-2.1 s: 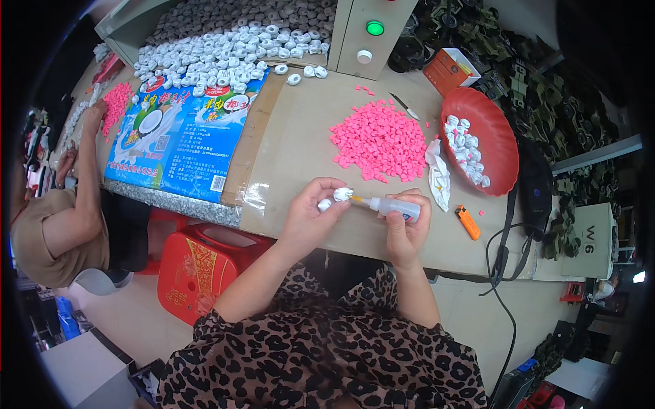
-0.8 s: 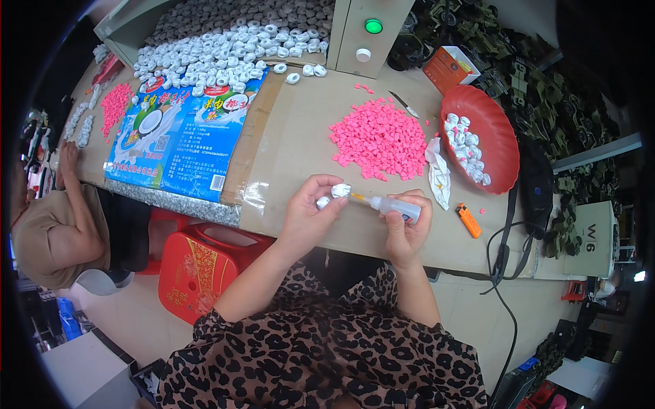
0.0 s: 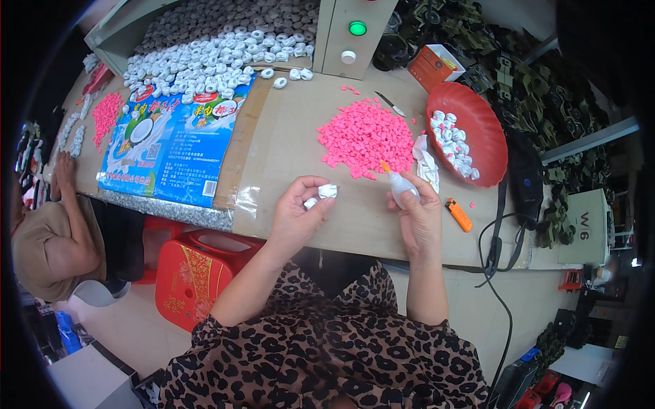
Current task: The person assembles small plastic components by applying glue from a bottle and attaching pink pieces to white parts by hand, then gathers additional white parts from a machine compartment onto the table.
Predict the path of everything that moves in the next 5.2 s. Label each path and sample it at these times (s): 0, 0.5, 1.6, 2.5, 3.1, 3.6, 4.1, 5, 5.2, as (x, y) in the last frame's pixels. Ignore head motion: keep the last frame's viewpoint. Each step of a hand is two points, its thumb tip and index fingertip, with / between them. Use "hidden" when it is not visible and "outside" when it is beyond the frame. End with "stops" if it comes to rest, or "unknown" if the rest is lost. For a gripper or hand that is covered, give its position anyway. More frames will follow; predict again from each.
small glue bottle with yellow nozzle: (401, 187) (413, 185) (383, 204) (376, 204) (368, 210) (360, 211) (420, 195) (433, 211) (433, 210)
small white plastic part: (327, 191) (330, 194) (337, 195) (340, 205) (334, 199) (328, 202) (369, 148) (444, 119) (447, 118)
small white plastic part: (310, 203) (310, 206) (317, 206) (318, 211) (316, 207) (314, 207) (357, 163) (438, 125) (443, 120)
tiny pink plastic piece: hidden hidden (353, 205) (346, 207) (339, 202) (334, 206) (374, 154) hidden hidden
left hand: (333, 201)/(328, 187) (332, 203)/(327, 188) (339, 207)/(342, 187) (343, 216)/(347, 196) (337, 209)/(344, 190) (333, 210)/(341, 196) (373, 138)/(377, 138) (449, 108)/(455, 117) (451, 98)/(457, 110)
right hand: (410, 191)/(405, 175) (420, 185)/(412, 173) (359, 205)/(358, 196) (350, 205)/(357, 197) (345, 206)/(346, 200) (338, 209)/(340, 206) (403, 196)/(406, 177) (418, 204)/(420, 192) (417, 205)/(419, 195)

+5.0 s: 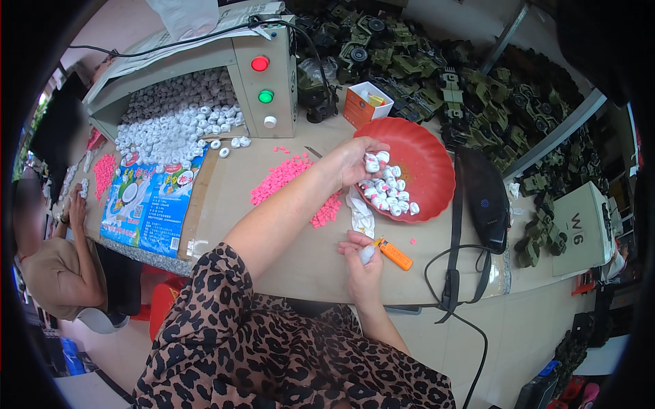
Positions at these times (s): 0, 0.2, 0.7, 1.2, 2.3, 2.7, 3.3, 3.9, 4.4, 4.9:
small glue bottle with yellow nozzle: (367, 253) (368, 252) (375, 252) (375, 250) (374, 251) (379, 258) (379, 259) (374, 262) (371, 245) (315, 154)
small white plastic part: (383, 156) (386, 155) (423, 175) (423, 175) (423, 175) (423, 175) (423, 175) (423, 175) (423, 175) hidden
left hand: (379, 145)/(390, 152) (379, 135)/(392, 144) (374, 160)/(382, 161) (236, 131)/(234, 118) (201, 161)/(175, 144) (190, 130)/(185, 117) (160, 152)/(142, 153) (167, 150)/(166, 138) (178, 116)/(168, 106) (222, 167)/(216, 146)
right hand: (349, 248)/(353, 236) (350, 249)/(353, 238) (359, 246)/(361, 238) (358, 246)/(361, 239) (359, 248)/(363, 243) (364, 256)/(370, 249) (361, 256)/(366, 247) (359, 256)/(365, 253) (351, 242)/(359, 237) (313, 129)/(313, 131)

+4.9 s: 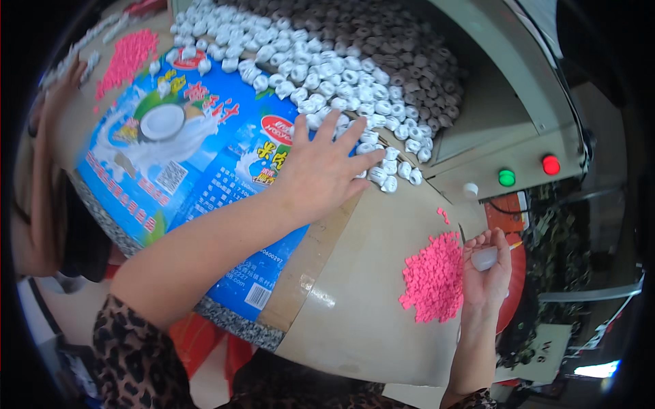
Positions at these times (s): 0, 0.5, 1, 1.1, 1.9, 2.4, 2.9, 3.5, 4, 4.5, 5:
small glue bottle with yellow nozzle: (486, 258) (492, 241) (478, 236) (475, 231) (474, 221) (481, 220) (484, 220) stops
left hand: (365, 181)/(377, 147) (353, 180)/(361, 162) (351, 171)/(358, 158) (350, 171)/(357, 157) (348, 171)/(360, 158) (348, 172)/(356, 159) (350, 176)/(358, 159) stops
right hand: (502, 235)/(497, 233) (505, 216)/(500, 215) (495, 213)/(488, 212) (491, 207)/(484, 207) (489, 194)/(481, 195) (493, 195)/(486, 196) stops

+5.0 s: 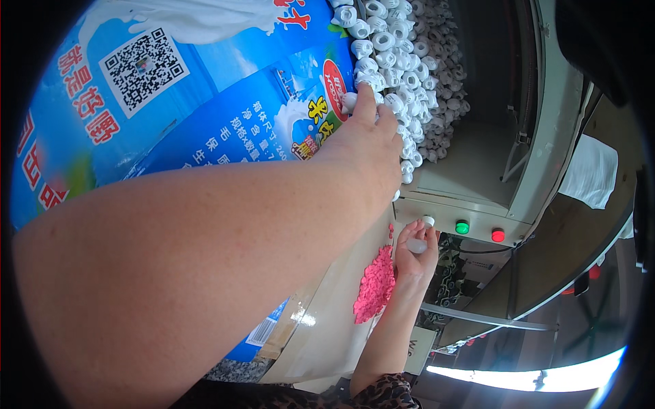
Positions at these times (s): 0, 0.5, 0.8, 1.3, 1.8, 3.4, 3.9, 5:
small glue bottle with yellow nozzle: (417, 245) (416, 246) (416, 245) (417, 246) (417, 245) (413, 246) (405, 239) (391, 327)
right hand: (433, 231)/(428, 224) (434, 229)/(429, 225) (434, 230)/(429, 226) (435, 229)/(430, 226) (436, 229)/(430, 226) (430, 233)/(424, 226) (428, 227)/(420, 224) (408, 314)/(406, 308)

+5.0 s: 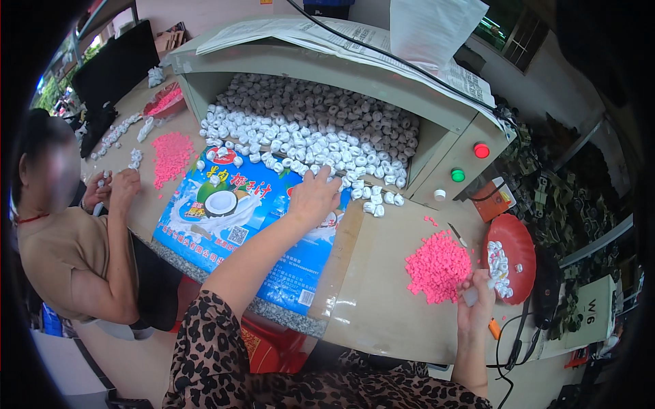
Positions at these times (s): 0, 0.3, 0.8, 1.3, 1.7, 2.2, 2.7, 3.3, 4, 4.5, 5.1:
small glue bottle with yellow nozzle: (471, 296) (475, 297) (485, 301) (477, 299) (470, 299) (456, 297) (444, 317) (458, 317) (463, 323) (460, 328) (457, 329)
handful of white plastic parts: (375, 200) (375, 200) (375, 200) (379, 191) (379, 212) (393, 282) (403, 293) stops
small white plastic part: hidden hidden hidden hidden hidden hidden (380, 293) (405, 322) (419, 317) stops
left hand: (337, 198)/(339, 186) (327, 169)/(328, 163) (321, 90)/(314, 82) (390, 214)/(392, 193) (392, 223)/(389, 212) (403, 287)/(400, 274) (380, 311)/(381, 294) (407, 329)/(407, 316) (422, 326)/(423, 313) stops
right hand: (481, 276)/(479, 272) (481, 282)/(482, 280) (482, 292)/(481, 290) (468, 291)/(470, 288) (463, 290)/(464, 287) (460, 293)/(458, 284) (445, 322)/(444, 305) (463, 319)/(463, 310) (464, 325)/(466, 315) (460, 334)/(463, 322) (456, 333)/(460, 322)

